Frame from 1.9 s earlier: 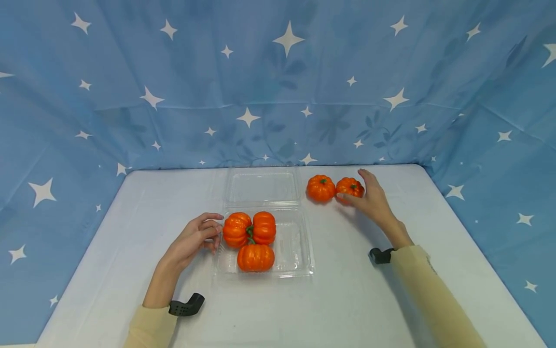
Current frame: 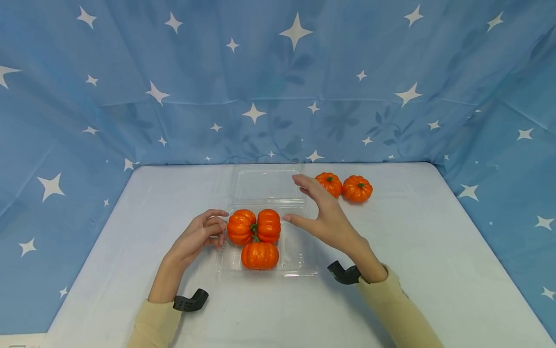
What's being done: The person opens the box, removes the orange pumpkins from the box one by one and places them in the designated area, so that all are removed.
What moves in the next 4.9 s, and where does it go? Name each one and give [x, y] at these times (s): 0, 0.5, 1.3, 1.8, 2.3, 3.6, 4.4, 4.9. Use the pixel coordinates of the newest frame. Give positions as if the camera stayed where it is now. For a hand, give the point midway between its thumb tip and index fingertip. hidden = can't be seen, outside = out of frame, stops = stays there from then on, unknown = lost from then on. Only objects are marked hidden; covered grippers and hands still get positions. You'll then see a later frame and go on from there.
small orange pumpkin: [260, 256] [260, 256] [260, 256] [259, 255] [260, 254] [269, 236] [271, 227] [273, 229]
right hand: [293, 199] [279, 223] [270, 257] [266, 259] [269, 253] [273, 235] [275, 228] [278, 229]

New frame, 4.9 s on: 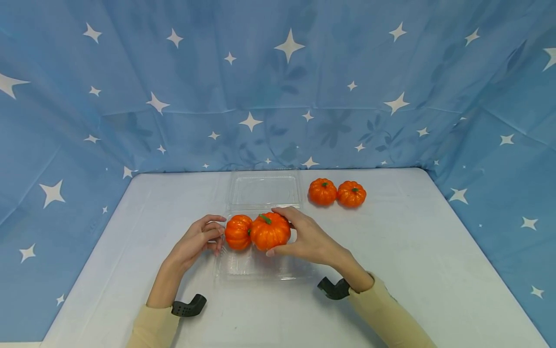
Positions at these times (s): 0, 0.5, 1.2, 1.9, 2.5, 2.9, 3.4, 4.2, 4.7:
small orange pumpkin: [270, 233] [274, 230] [290, 218] [314, 212] [334, 208] [339, 209] [336, 213] stops
right hand: [274, 231] [277, 232] [294, 220] [319, 213] [340, 209] [346, 211] [343, 212] stops

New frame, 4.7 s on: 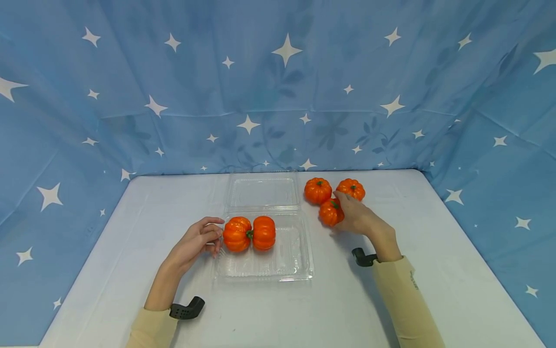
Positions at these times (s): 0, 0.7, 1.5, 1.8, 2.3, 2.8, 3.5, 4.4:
right hand: [338, 210] [336, 205] [324, 199] [311, 205] [296, 211] [279, 217] [265, 225] [266, 237]

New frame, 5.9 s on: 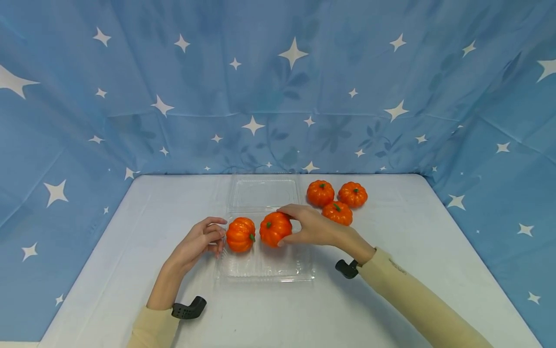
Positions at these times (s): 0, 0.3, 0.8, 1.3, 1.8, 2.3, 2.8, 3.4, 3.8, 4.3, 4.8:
small orange pumpkin: [275, 229] [280, 225] [289, 215] [308, 209] [326, 206] [344, 205] [361, 209] [374, 215] [372, 220] [369, 224] [370, 227]
right hand: [282, 229] [287, 224] [298, 214] [318, 208] [338, 206] [356, 204] [372, 208] [386, 214] [386, 219] [381, 223] [381, 228]

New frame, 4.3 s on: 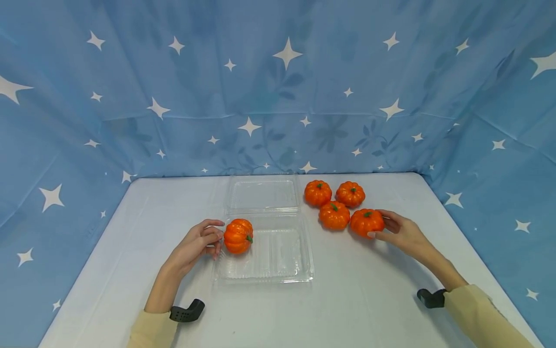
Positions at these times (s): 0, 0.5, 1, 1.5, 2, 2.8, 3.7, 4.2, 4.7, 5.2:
right hand: [378, 222] [379, 227] [374, 224] [377, 223] [380, 211] [354, 205] [318, 211] [299, 215] [287, 216] [269, 218]

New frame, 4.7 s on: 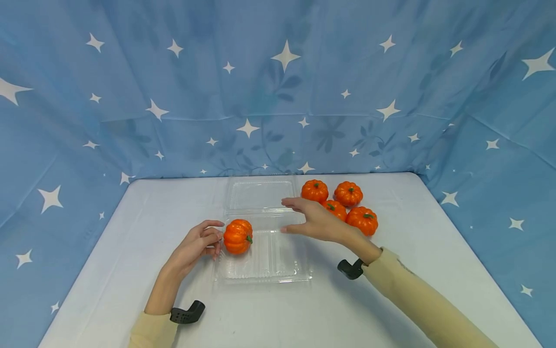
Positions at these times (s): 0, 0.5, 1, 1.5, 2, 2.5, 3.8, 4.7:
small orange pumpkin: [238, 237] [238, 237] [238, 237] [238, 237] [237, 237] [237, 240] [246, 243] [251, 240]
right hand: [286, 216] [268, 218] [254, 223] [244, 230] [240, 235] [238, 237] [247, 242] [255, 241]

